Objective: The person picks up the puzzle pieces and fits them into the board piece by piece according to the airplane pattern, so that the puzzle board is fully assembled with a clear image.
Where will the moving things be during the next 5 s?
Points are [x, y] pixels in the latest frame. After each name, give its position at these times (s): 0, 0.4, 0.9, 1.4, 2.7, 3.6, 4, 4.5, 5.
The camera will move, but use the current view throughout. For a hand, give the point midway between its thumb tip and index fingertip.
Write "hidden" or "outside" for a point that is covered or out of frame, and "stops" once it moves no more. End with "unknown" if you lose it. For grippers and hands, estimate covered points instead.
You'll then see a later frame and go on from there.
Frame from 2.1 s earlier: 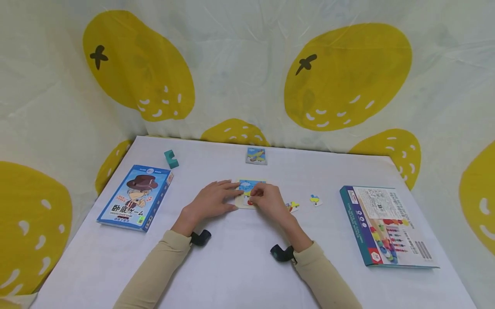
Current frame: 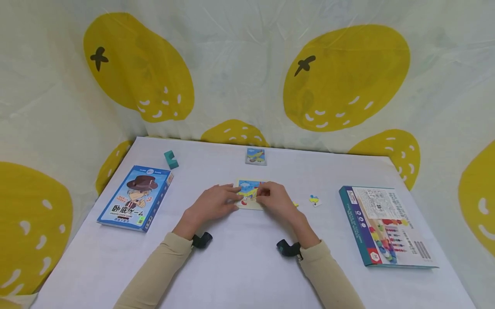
yellow, red and blue puzzle piece: [296, 205] [296, 205] [291, 206] [293, 206] [254, 201] stops
right hand: [262, 198] [289, 195] [296, 208] [298, 208] [262, 200] [257, 201] [258, 201] [269, 197] [301, 194]

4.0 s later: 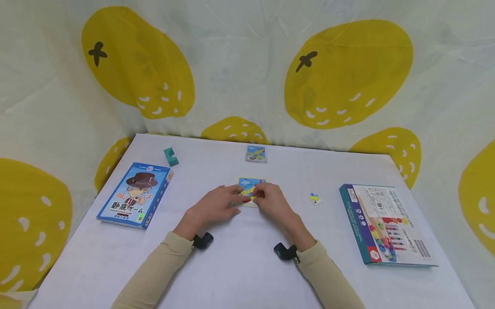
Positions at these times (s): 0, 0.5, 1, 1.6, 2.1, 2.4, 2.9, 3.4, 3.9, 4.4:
yellow, blue and white puzzle piece: [316, 198] [316, 198] [316, 198] [316, 197] [318, 198] [312, 198] [294, 197] [275, 196] [263, 197] [261, 198]
right hand: [259, 199] [269, 196] [301, 192] [320, 198] [322, 199] [319, 196] [301, 195] [281, 195] [269, 196] [268, 198]

